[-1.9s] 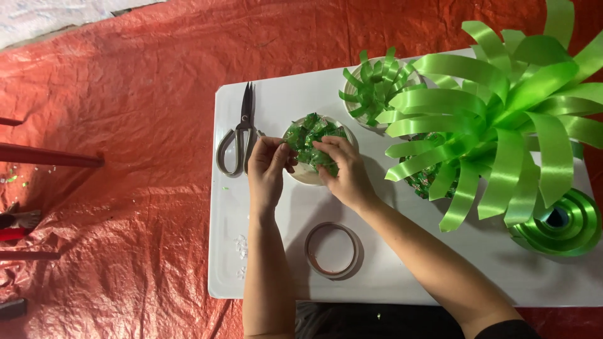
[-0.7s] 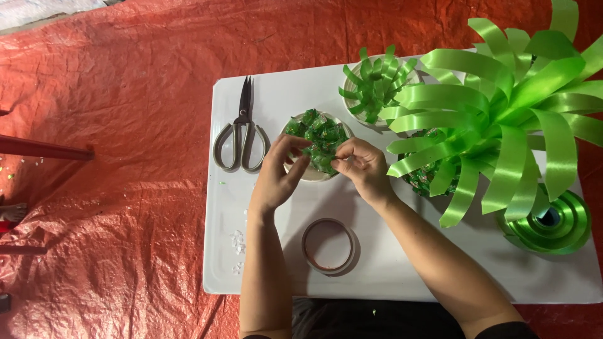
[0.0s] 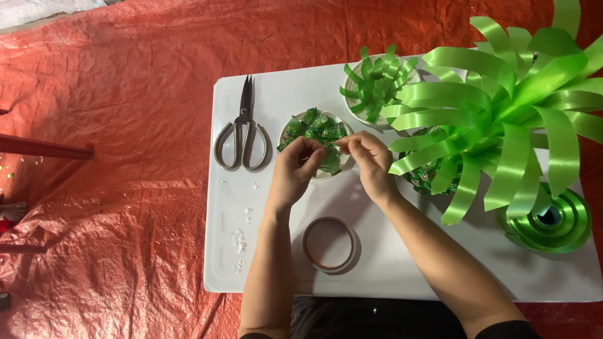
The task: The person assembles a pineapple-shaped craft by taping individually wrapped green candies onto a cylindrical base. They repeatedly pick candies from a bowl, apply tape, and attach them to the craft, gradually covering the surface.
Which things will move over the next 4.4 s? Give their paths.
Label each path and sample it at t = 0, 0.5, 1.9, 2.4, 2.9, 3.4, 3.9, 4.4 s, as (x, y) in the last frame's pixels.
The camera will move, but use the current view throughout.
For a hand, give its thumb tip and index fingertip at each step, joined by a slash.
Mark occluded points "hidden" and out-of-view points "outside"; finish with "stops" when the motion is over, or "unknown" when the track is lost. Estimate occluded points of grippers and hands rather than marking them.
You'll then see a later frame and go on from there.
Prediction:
green candy pineapple with ribbon leaves: (469, 133) (469, 133) (469, 133) (471, 112) (484, 102) (507, 110) (473, 121) (463, 121)
green wrapped candy: (330, 155) (329, 152) (305, 141) (311, 146) (334, 156) (414, 183) (424, 183) (424, 181)
left hand: (322, 153)/(322, 154) (323, 148)/(322, 151) (301, 147)/(294, 133) (305, 150)/(302, 138) (328, 162)/(322, 154) (408, 186)/(408, 172) (416, 187)/(417, 176) (416, 182)/(419, 175)
right hand: (350, 139)/(337, 144) (330, 156)/(333, 143) (502, 217)/(543, 161) (430, 157)/(454, 110) (467, 105)/(487, 76) (487, 104)/(494, 93) (460, 110)/(460, 102) (456, 109)/(455, 105)

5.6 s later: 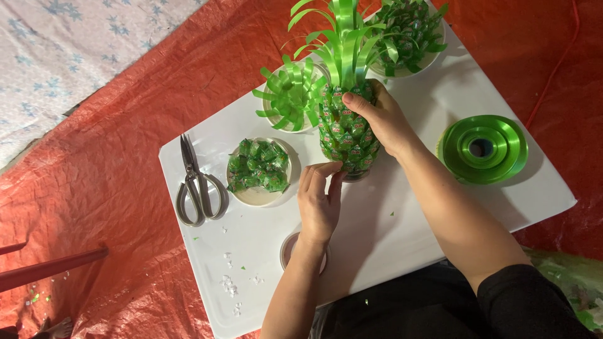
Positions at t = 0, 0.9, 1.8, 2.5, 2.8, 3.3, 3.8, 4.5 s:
green candy pineapple with ribbon leaves: (349, 104) (345, 106) (342, 105) (342, 111) (342, 115) (352, 106) (367, 105) (367, 105)
green wrapped candy: hidden hidden hidden hidden hidden hidden (245, 182) (284, 198)
left hand: (342, 170)/(339, 165) (348, 174)/(338, 176) (349, 178)/(341, 177) (207, 203)/(211, 184) (246, 193)/(248, 173) (279, 190)/(259, 169) (251, 185)/(250, 173) (282, 203)/(282, 189)
right hand: (344, 99)/(354, 92) (343, 96)/(357, 81) (351, 90)/(357, 79) (365, 100)/(361, 78) (366, 114)/(361, 78) (465, 84)/(456, 37) (487, 126)/(466, 88) (283, 198)/(277, 184)

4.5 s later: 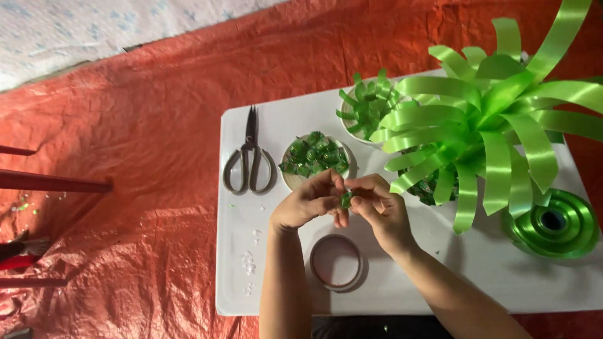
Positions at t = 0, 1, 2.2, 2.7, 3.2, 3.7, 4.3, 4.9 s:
left hand: (343, 203)/(346, 190) (350, 192)/(351, 188) (352, 188)/(350, 189) (353, 189)/(354, 189) (352, 193)/(352, 191) (354, 200)/(353, 198) (349, 195)/(348, 194) (347, 181)/(346, 180)
right hand: (350, 198)/(344, 183) (363, 187)/(357, 186) (354, 191)/(357, 189) (358, 187)/(357, 190) (355, 191)/(358, 192) (355, 195)/(357, 195) (354, 195)/(356, 195) (346, 192)/(345, 184)

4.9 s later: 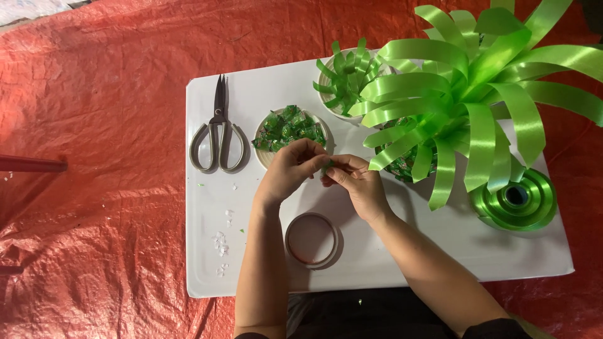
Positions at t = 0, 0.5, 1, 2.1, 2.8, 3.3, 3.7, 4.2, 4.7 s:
green candy pineapple with ribbon leaves: (437, 117) (437, 117) (437, 117) (447, 102) (409, 125) (417, 122) stops
green wrapped candy: (327, 168) (328, 165) (328, 163) (316, 142) (381, 176) (386, 176) stops
left hand: (327, 159)/(326, 158) (325, 154)/(322, 155) (328, 164)/(327, 153) (316, 148)/(310, 139) (380, 183)/(376, 169) (385, 180)/(379, 170) (386, 179)/(381, 171) (387, 179)/(381, 172) (388, 179)/(375, 172)
right hand: (326, 171)/(325, 162) (332, 170)/(340, 145) (329, 175)/(328, 171) (422, 118)/(470, 78) (401, 117)/(418, 105) (406, 118)/(422, 116) (405, 115)/(421, 115) (404, 118)/(421, 116) (403, 121)/(419, 116)

